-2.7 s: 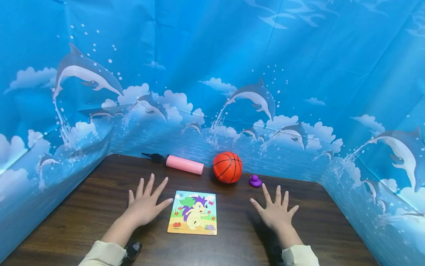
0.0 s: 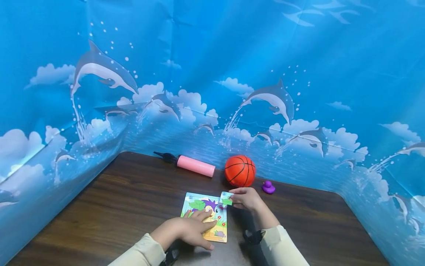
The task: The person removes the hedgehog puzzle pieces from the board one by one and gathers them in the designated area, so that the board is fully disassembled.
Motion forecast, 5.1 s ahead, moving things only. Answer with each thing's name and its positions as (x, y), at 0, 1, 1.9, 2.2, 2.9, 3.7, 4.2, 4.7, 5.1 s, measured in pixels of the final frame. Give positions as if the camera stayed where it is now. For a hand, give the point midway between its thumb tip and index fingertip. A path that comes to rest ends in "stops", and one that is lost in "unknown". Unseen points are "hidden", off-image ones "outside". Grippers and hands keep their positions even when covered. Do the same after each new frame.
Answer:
blue and green corner puzzle piece: (226, 199) (250, 209) stops
green and purple edge puzzle piece: (207, 203) (207, 203) (204, 201) (204, 201) (218, 197) (273, 212) stops
right hand: (225, 196) (240, 200) (196, 206) (195, 205) (216, 192) (271, 208) (231, 203) (210, 212) (209, 211)

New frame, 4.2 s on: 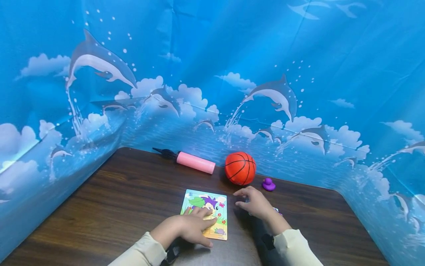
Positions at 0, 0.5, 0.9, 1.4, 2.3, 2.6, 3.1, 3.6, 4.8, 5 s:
pink butterfly corner puzzle piece: (220, 202) (220, 202) (219, 202) (219, 199) (296, 217) stops
red flower and purple spikes puzzle piece: hidden hidden hidden hidden hidden hidden (191, 213) (191, 213) (217, 211) (241, 217)
left hand: (211, 234) (212, 234) (213, 234) (212, 234) (213, 232) (213, 231) (191, 202) (182, 206) (181, 206) unknown
right hand: (232, 201) (210, 210) (210, 209) (215, 195) (293, 211) (295, 210) (239, 193) (184, 210) (213, 204) (237, 210)

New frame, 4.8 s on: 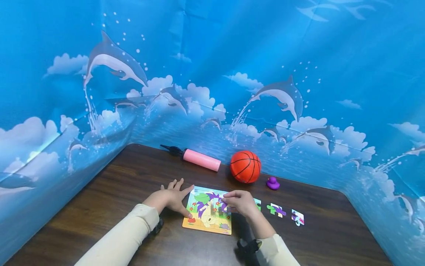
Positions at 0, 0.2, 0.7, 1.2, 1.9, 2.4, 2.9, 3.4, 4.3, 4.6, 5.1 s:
red flower and purple spikes puzzle piece: (222, 206) (245, 213) (256, 219) stops
cream hedgehog body center puzzle piece: (210, 209) (210, 209) (210, 209) (210, 209) (210, 209) (212, 207) (228, 209) (272, 224) (275, 224) stops
right hand: (219, 199) (242, 207) (254, 213) (224, 209) (205, 207) (209, 200) (230, 206) (272, 222) (243, 214) (215, 211) (214, 211)

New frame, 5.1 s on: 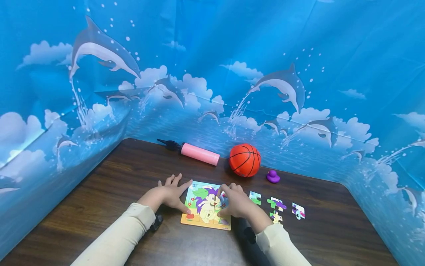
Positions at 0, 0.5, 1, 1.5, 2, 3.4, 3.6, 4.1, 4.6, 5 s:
green flowered edge puzzle piece: (222, 205) (224, 203) (254, 210) (300, 229) stops
orange corner puzzle piece with red apple: (192, 216) (192, 216) (192, 216) (192, 216) (192, 216) (193, 214) (193, 209) (238, 216) (253, 234) (253, 235)
right hand: (212, 207) (219, 200) (256, 208) (301, 227) unknown

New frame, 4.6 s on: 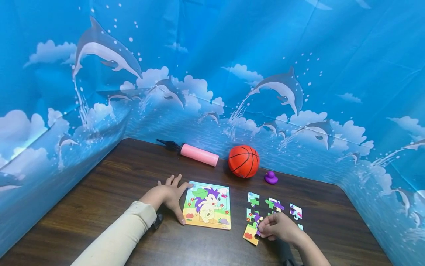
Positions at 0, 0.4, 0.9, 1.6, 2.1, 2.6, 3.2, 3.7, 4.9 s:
yellow hedgehog feet puzzle piece: (206, 217) (206, 217) (206, 217) (206, 217) (206, 215) (206, 212) (249, 217) (275, 238) (273, 237)
right hand: (255, 231) (257, 227) (213, 217) (198, 217) (199, 215) (203, 209) (248, 214) (275, 237) (261, 221)

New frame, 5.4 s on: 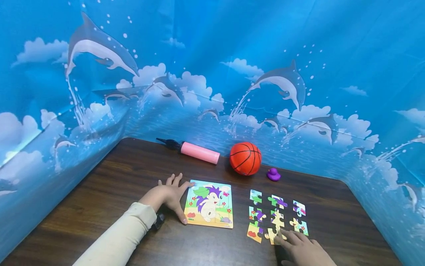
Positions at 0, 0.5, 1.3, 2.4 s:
right hand: (271, 254) (264, 244) (216, 216) unknown

